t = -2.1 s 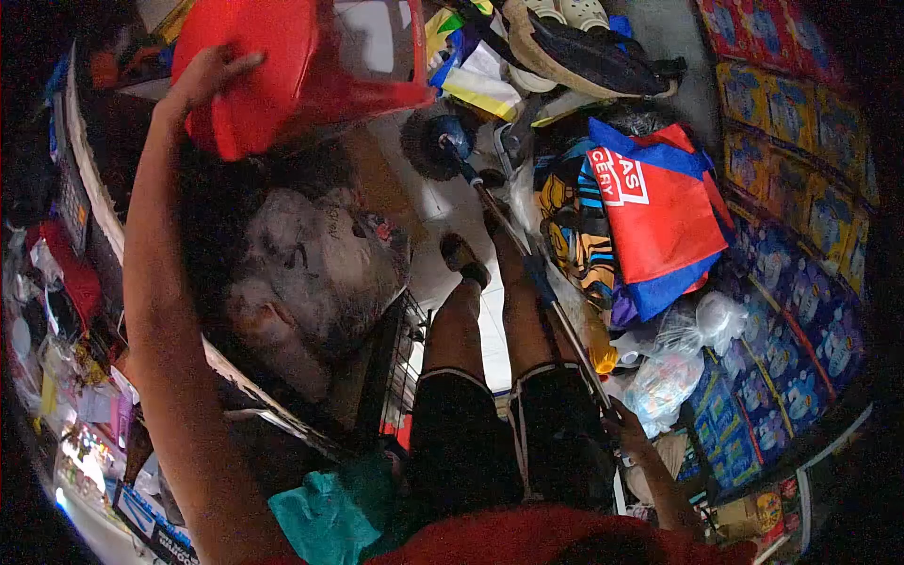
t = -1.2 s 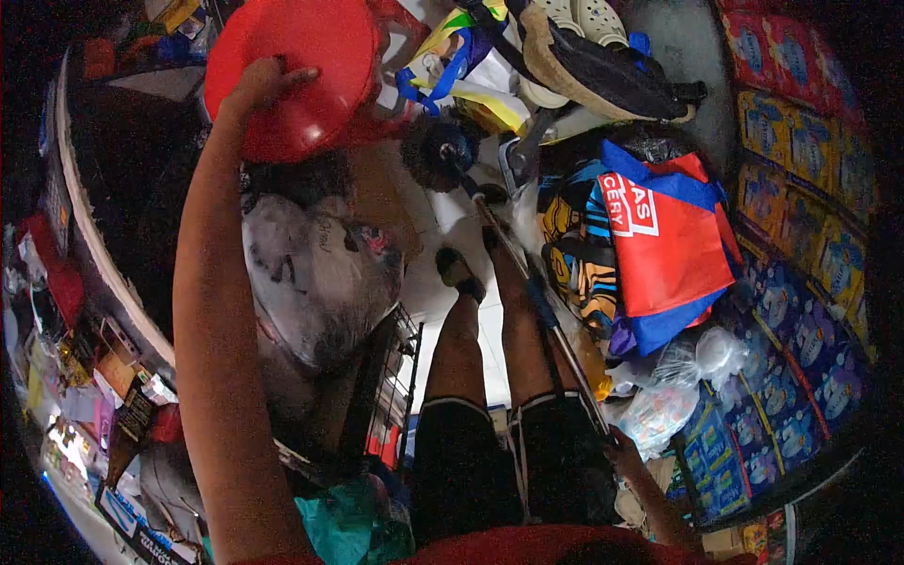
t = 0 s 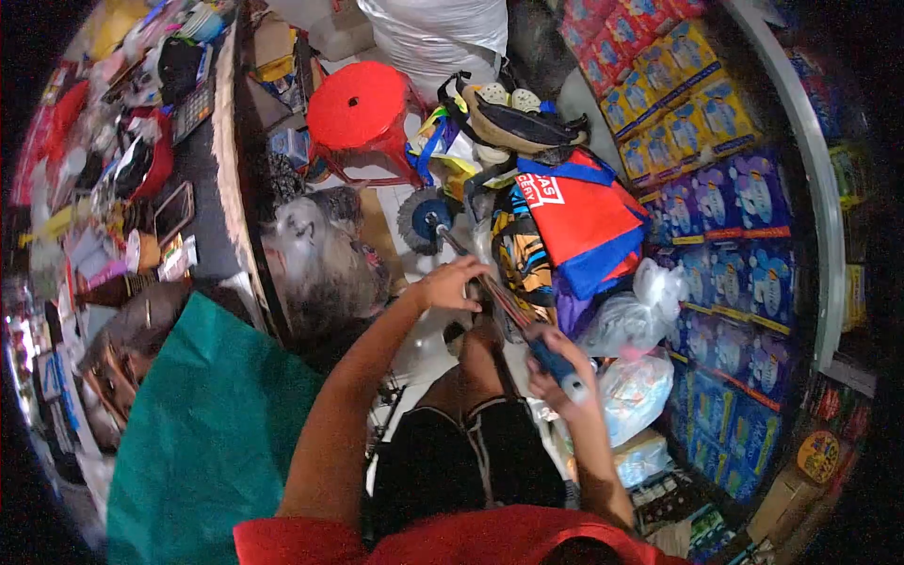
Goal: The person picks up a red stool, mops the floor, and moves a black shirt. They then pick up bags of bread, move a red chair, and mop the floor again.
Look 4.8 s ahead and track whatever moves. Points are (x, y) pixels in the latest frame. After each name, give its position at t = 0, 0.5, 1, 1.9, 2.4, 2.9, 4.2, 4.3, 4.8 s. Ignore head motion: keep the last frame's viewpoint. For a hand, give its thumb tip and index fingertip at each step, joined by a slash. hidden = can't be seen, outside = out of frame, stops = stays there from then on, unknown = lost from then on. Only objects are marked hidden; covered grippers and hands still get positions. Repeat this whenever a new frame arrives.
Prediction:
blue spin mop: (487, 282) (518, 312) (500, 471) outside hidden hidden hidden outside (425, 406)
left hand: (478, 306)/(492, 268) (510, 273)/(516, 253) (494, 395)/(462, 375) unknown
right hand: (558, 336)/(536, 334) (534, 309)/(523, 253) (490, 538)/(501, 495) unknown

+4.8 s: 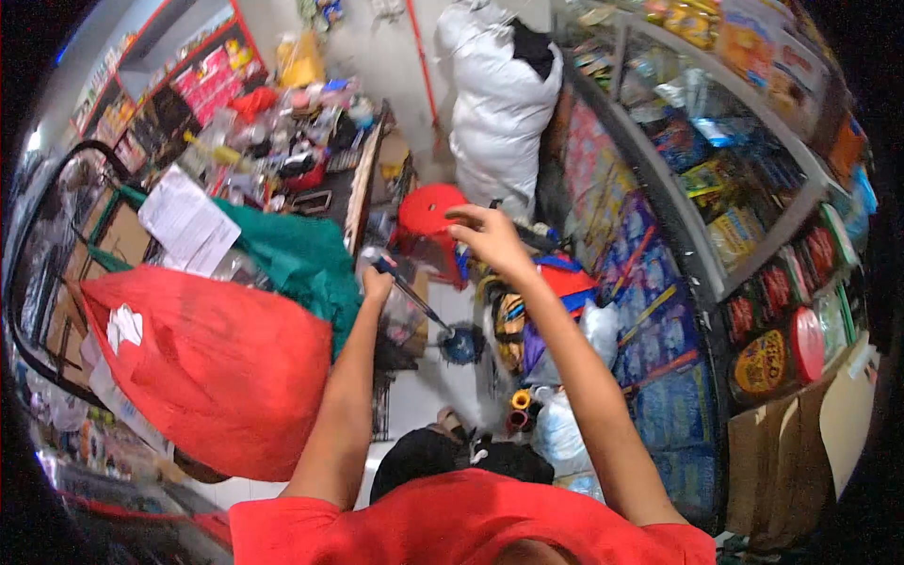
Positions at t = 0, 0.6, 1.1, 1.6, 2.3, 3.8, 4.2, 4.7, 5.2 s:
blue spin mop: (417, 301) (390, 289) (367, 280) (351, 293) (356, 336) (332, 406) (348, 428) (352, 438) (354, 407)
left hand: (389, 275)/(391, 266) (416, 294)/(420, 287) (437, 303)/(434, 290) (326, 477)/(329, 474) (323, 546)/(330, 534) (356, 519)/(361, 519) (374, 556)/(383, 554) (395, 543)/(397, 544) (416, 513)/(417, 508)
right hand: (453, 230)/(451, 216) (441, 293)/(446, 277) (420, 288)/(429, 276) (428, 277)/(435, 268) (434, 304)/(443, 293) (419, 359)/(433, 347) (437, 400)/(452, 384) (445, 417)/(457, 399) (437, 375)/(448, 361)

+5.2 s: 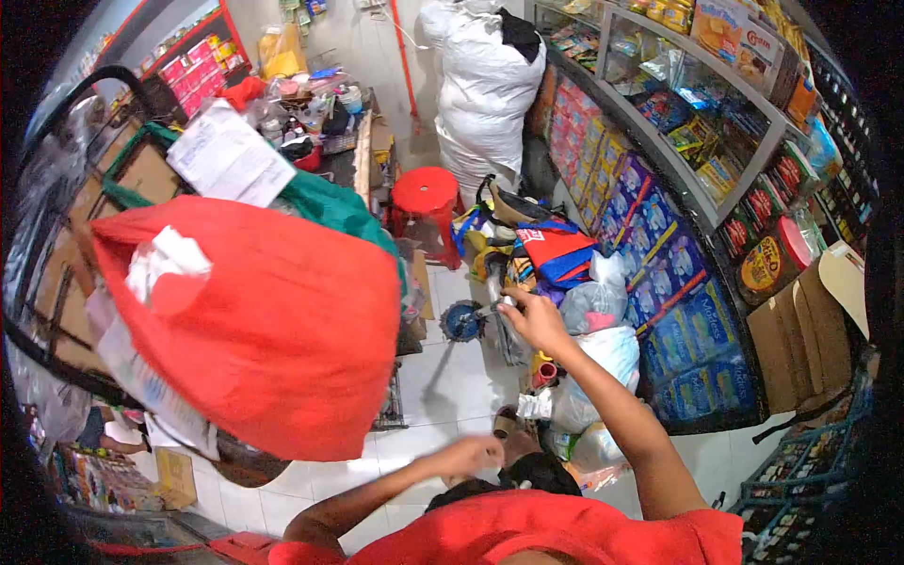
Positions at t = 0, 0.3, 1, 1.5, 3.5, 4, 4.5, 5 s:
blue spin mop: (483, 311) (498, 260) (442, 152) (428, 170) (428, 198) stops
black shirt: (520, 35) (520, 35) (520, 35) (520, 35) (514, 17) (506, 33) (515, 50) (535, 48)
left hand: (499, 462)/(496, 458) (496, 292)/(483, 273) (427, 174)/(424, 178) (412, 190)/(409, 198) outside outside outside (509, 73)/(506, 68)
right hand: (504, 307)/(509, 296) (489, 256)/(492, 249) (524, 85)/(525, 82) (516, 49)/(515, 47) outside outside outside outside

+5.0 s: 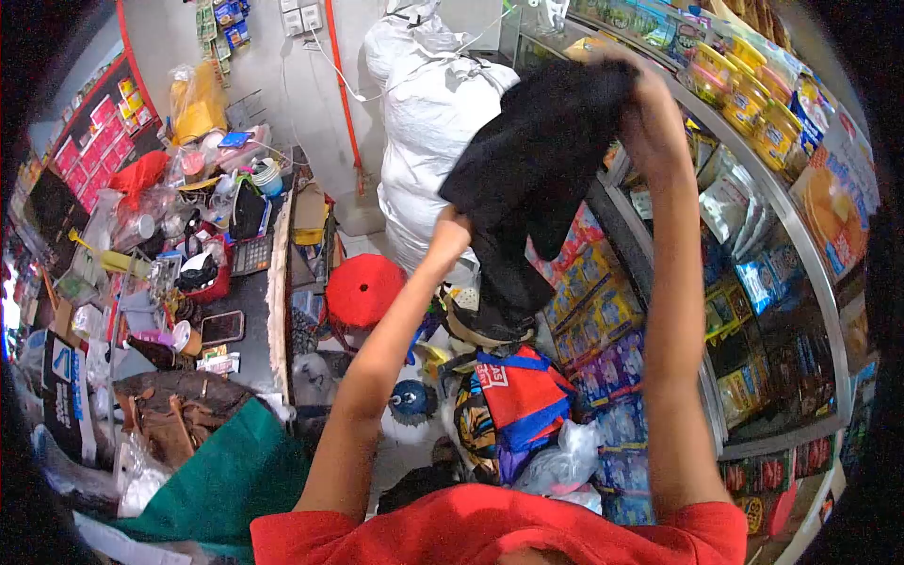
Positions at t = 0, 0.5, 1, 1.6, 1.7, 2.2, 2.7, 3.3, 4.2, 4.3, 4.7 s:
blue spin mop: (395, 403) (395, 403) (395, 403) (362, 408) (363, 410) (374, 415) (405, 465) (406, 511) outside outside outside
black shirt: (534, 169) (493, 218) (475, 70) (487, 110) (487, 110) hidden hidden hidden hidden hidden hidden
left hand: (478, 213)/(474, 194) (508, 236)/(528, 203) (384, 321)/(388, 310) (318, 420)/(311, 406) (319, 426)/(315, 412) (346, 440)/(339, 438) (410, 544)/(406, 541) outside outside outside outside
right hand: (608, 93)/(585, 60) (456, 256)/(463, 224) (475, 100)/(481, 91) (462, 352)/(460, 345) (459, 396)/(455, 392) (461, 526)/(451, 522) outside outside outside outside outside

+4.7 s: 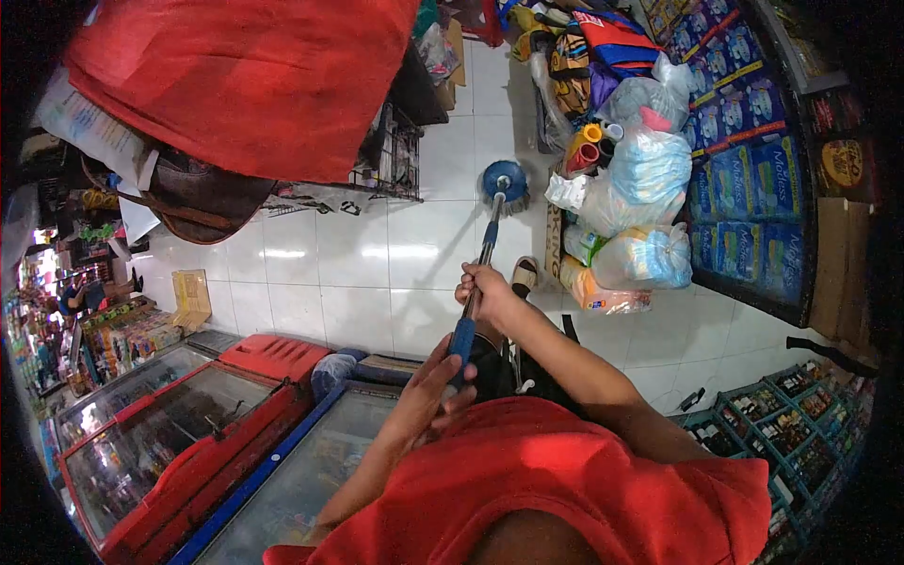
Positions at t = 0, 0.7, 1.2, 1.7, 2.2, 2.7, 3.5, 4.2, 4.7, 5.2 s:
blue spin mop: (487, 247) (516, 237) (510, 227) (500, 191) (522, 259) (502, 164) (528, 140) (496, 211) (494, 220) (543, 297)
left hand: (460, 356)/(462, 332) (514, 294)/(517, 291) (511, 284)/(517, 280) (524, 248)/(526, 245) (565, 357)/(564, 368) (521, 237)/(521, 251) (536, 204)/(530, 208) (508, 261)/(505, 255) (508, 264)/(502, 260) (560, 352)/(560, 351)
right hand: (465, 262)/(468, 268) (498, 244)/(501, 248) (490, 235)/(489, 239) (487, 203)/(490, 206) (517, 294)/(521, 297) (502, 180)/(496, 187) (546, 192)/(539, 191) (537, 289)/(530, 284) (532, 294)/(526, 290) (574, 398)/(574, 388)

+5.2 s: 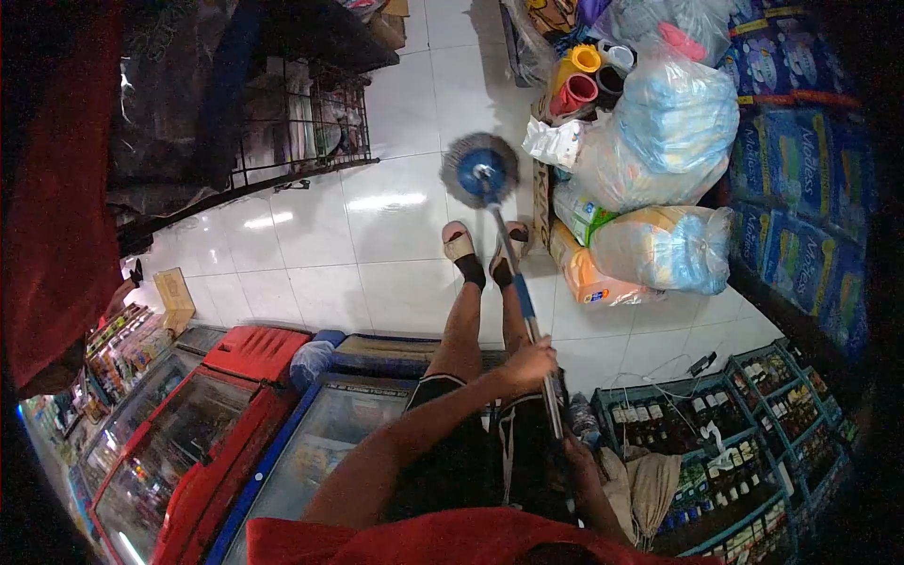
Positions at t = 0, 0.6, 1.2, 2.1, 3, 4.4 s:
blue spin mop: (523, 294) (477, 118) (498, 355) (487, 356) (419, 283) (547, 338)
left hand: (546, 369)/(546, 367) (476, 116)/(482, 103) (491, 419)/(492, 414) (495, 406)/(490, 403) (443, 329)/(443, 320) (572, 379)/(571, 374)
right hand: (558, 438)/(562, 419) (506, 174)/(494, 170) (505, 495)/(496, 483) (507, 479)/(505, 469) (460, 410)/(461, 398) (598, 462)/(604, 441)

